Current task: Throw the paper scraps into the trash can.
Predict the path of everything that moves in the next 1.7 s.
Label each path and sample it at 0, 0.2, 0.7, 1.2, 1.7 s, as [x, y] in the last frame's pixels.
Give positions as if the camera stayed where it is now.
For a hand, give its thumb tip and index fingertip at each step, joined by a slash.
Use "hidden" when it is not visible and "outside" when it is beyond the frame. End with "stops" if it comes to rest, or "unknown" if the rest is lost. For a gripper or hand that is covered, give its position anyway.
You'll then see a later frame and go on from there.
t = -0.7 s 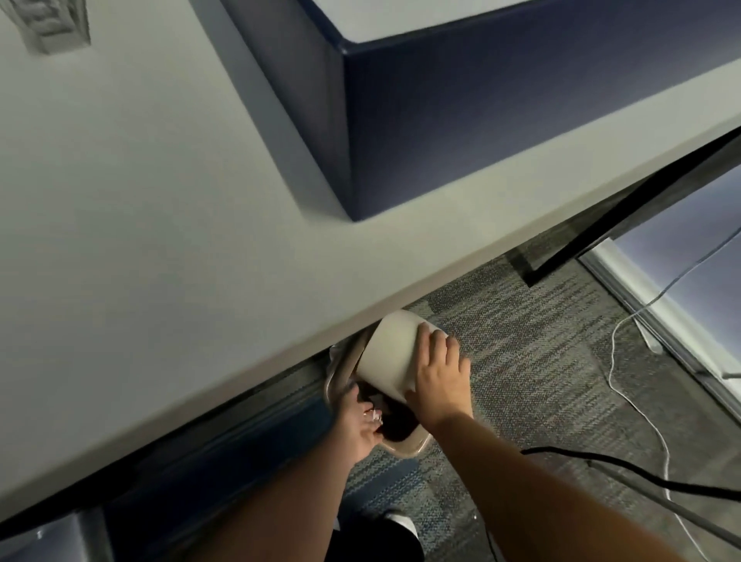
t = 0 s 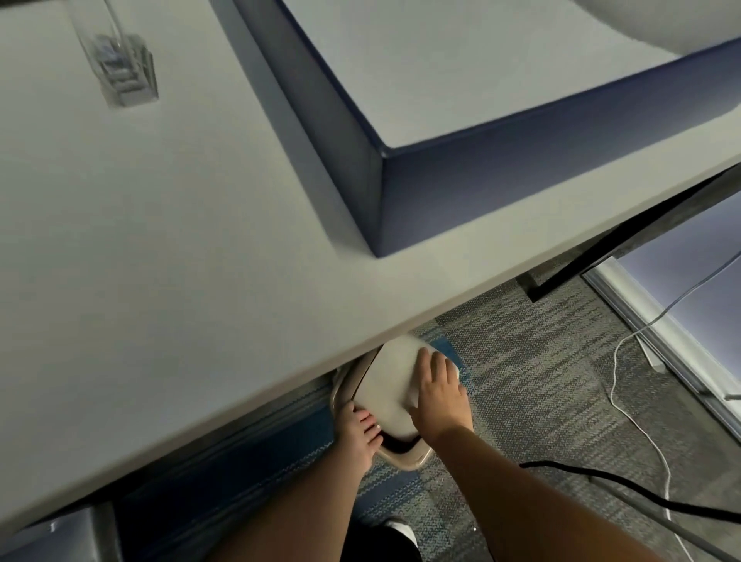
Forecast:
white trash can lid: [398, 386] [397, 387] [408, 368] [405, 369] [398, 391]
left hand: [353, 402]/[371, 413] [363, 413]/[374, 418] [372, 427]/[376, 425] [376, 428]/[378, 428] [363, 411]/[362, 413]
right hand: [408, 402]/[428, 345] [420, 406]/[425, 348] [417, 422]/[434, 358] [419, 423]/[433, 358] [421, 397]/[430, 348]

